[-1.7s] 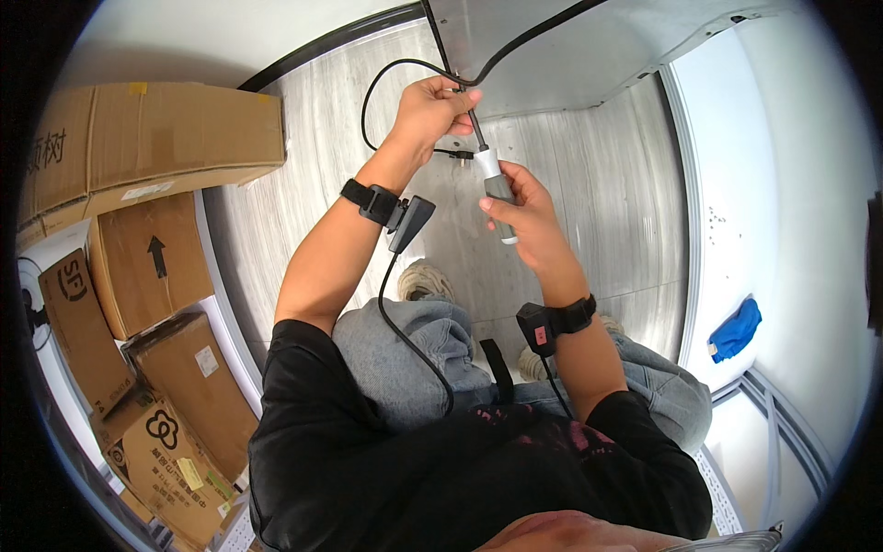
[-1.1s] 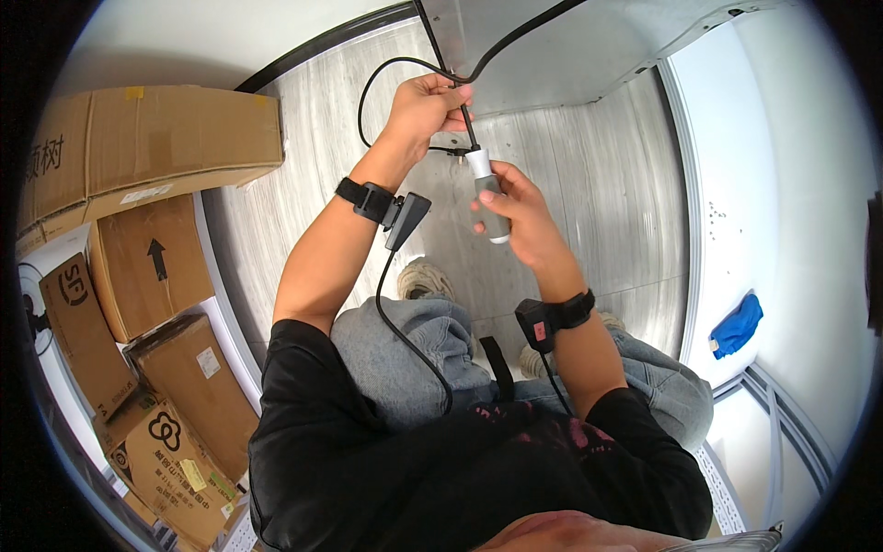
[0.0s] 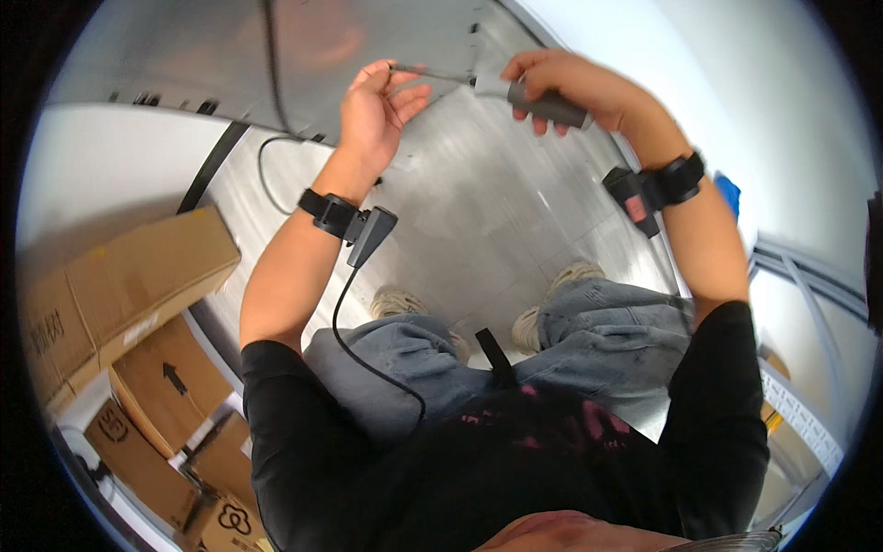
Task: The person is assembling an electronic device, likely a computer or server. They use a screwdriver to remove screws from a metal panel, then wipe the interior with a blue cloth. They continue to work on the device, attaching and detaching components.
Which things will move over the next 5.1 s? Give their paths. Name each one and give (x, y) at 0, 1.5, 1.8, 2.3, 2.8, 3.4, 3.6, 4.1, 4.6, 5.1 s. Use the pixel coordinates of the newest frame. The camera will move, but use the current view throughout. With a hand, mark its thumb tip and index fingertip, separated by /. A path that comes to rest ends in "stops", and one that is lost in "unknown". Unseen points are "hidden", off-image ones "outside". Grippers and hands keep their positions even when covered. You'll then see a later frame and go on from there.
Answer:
screwdriver with gray and white handle: (508, 91) (656, 194) (606, 139) (416, 188) (389, 198) stops
left hand: (381, 67)/(395, 62) (608, 127)/(604, 123) (533, 120)/(535, 127) (367, 158)/(376, 149) (350, 154)/(349, 144) (348, 153)/(347, 143) (349, 152)/(349, 142) (356, 152)/(353, 148) (369, 152)/(365, 151) (370, 154)/(369, 159)
right hand: (530, 90)/(507, 84) (666, 204)/(656, 189) (615, 150)/(604, 134) (419, 195)/(411, 183) (402, 210)/(389, 198) (403, 205)/(389, 196) (404, 204)/(389, 196) (393, 221)/(390, 207) (395, 230)/(390, 208) (396, 235)/(395, 220)

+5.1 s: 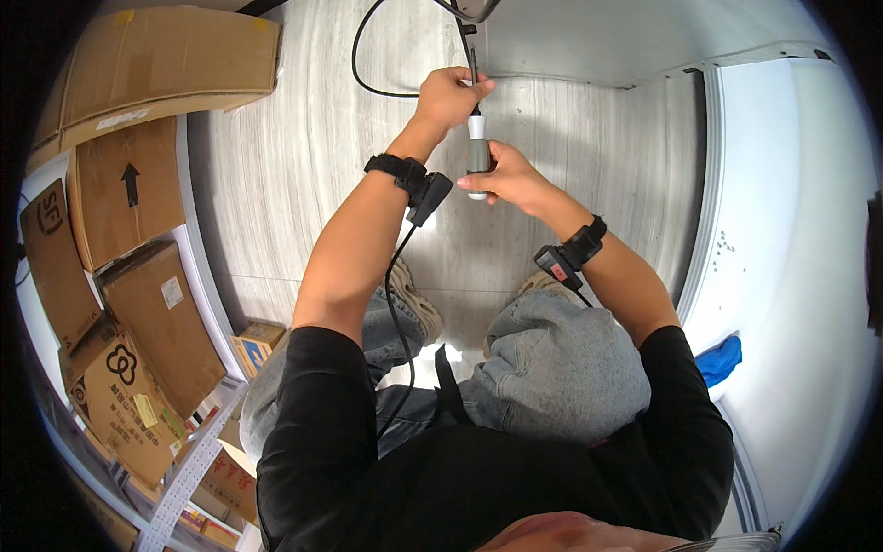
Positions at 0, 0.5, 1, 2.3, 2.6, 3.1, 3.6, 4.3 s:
screwdriver with gray and white handle: (477, 139) (478, 140) (478, 140) (476, 143) (479, 144) (484, 144) (536, 171) (656, 289)
left hand: (492, 84)/(484, 86) (489, 87)/(484, 87) (488, 87)/(482, 84) (483, 82)/(481, 77) (484, 82)/(482, 75) (475, 56)/(478, 59) (509, 82)/(516, 82) (706, 208)/(704, 208)
right hand: (462, 184)/(468, 165) (465, 185)/(470, 165) (468, 186)/(470, 160) (478, 174)/(475, 158) (468, 181)/(470, 159) (479, 174)/(477, 156) (539, 200)/(532, 176) (652, 302)/(651, 292)

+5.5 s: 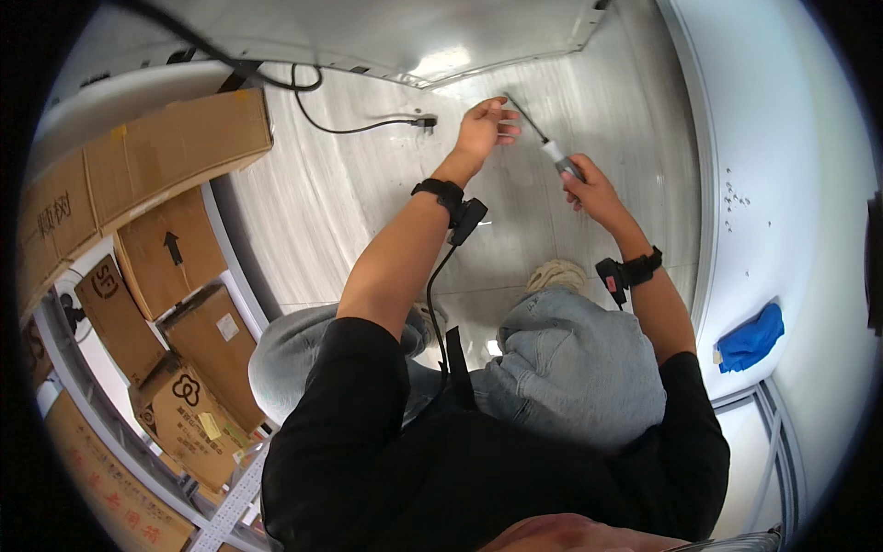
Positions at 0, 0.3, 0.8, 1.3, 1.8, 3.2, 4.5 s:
screwdriver with gray and white handle: (557, 157) (475, 156) (454, 149) (458, 150) (454, 149) (450, 152) (447, 154)
left hand: (498, 102)/(507, 102) (440, 108)/(444, 104) (433, 100)/(430, 91) (437, 101)/(434, 90) (445, 107)/(435, 91) (452, 119)/(449, 112) (446, 119)/(445, 111)
right hand: (563, 173)/(562, 168) (482, 173)/(484, 171) (462, 169)/(460, 160) (465, 170)/(460, 159) (452, 177)/(459, 165) (442, 187)/(451, 173) (444, 184)/(451, 172)

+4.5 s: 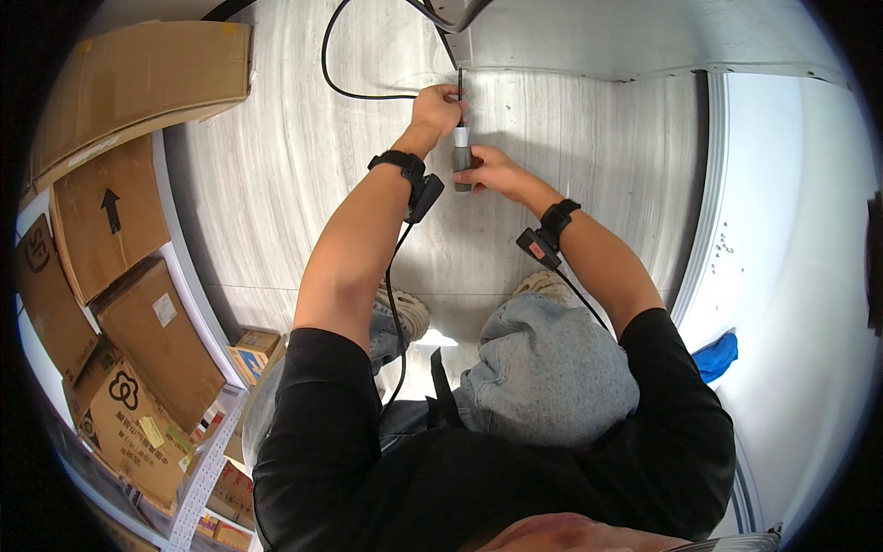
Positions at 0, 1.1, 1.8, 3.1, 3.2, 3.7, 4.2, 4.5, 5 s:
screwdriver with gray and white handle: (461, 144) (485, 163) (629, 294) (643, 203) (637, 181) (616, 155) (614, 146) stops
left hand: (464, 104)/(462, 94) (463, 88)/(467, 89) (677, 209)/(673, 205) (637, 143)/(628, 133) (629, 122)/(621, 116) (615, 88)/(613, 89) (617, 86)/(612, 81) stops
right hand: (453, 176)/(458, 163) (479, 197)/(489, 177) (621, 301)/(624, 296) (640, 217)/(635, 213) (637, 195)/(631, 192) (626, 173)/(614, 160) (623, 167)/(612, 153) stops

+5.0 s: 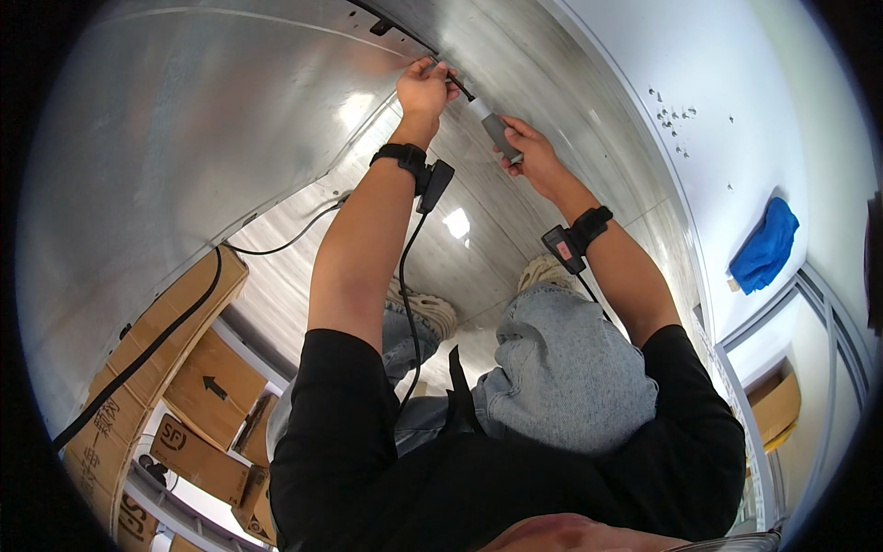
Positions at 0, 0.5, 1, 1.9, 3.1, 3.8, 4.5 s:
right hand: (508, 128)/(496, 121) (491, 140)/(496, 118) (494, 137)/(495, 116) (494, 130)/(493, 118) (492, 133)/(497, 115) (495, 133)/(497, 107) (489, 138)/(490, 110)

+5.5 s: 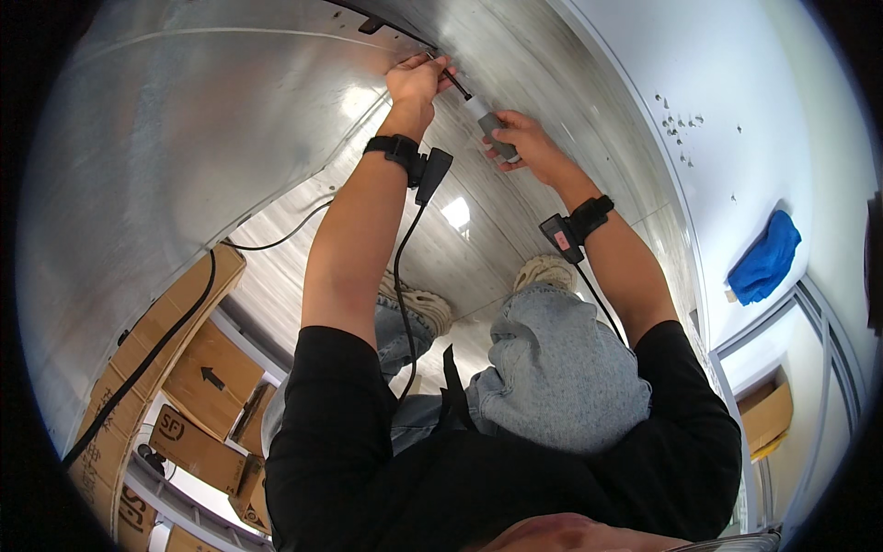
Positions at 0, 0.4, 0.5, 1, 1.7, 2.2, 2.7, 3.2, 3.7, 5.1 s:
screwdriver with gray and white handle: (483, 116) (485, 112) (484, 115) (485, 116) (488, 114) (485, 115) (484, 114) (483, 113) (487, 112) (625, 203)
left hand: (446, 58)/(439, 56) (446, 58)/(440, 56) (446, 58)/(441, 56) (446, 59)/(440, 57) (446, 59)/(440, 57) (443, 59)/(440, 55) (441, 61)/(438, 53) (427, 55)/(435, 52) (426, 53)/(436, 51) (621, 74)/(616, 70)
right hand: (489, 136)/(490, 120) (487, 137)/(494, 111) (490, 134)/(492, 119) (492, 132)/(492, 119) (491, 134)/(494, 115) (489, 129)/(490, 122) (485, 133)/(490, 117) (483, 138)/(495, 111) (484, 142)/(497, 113) (618, 224)/(629, 201)

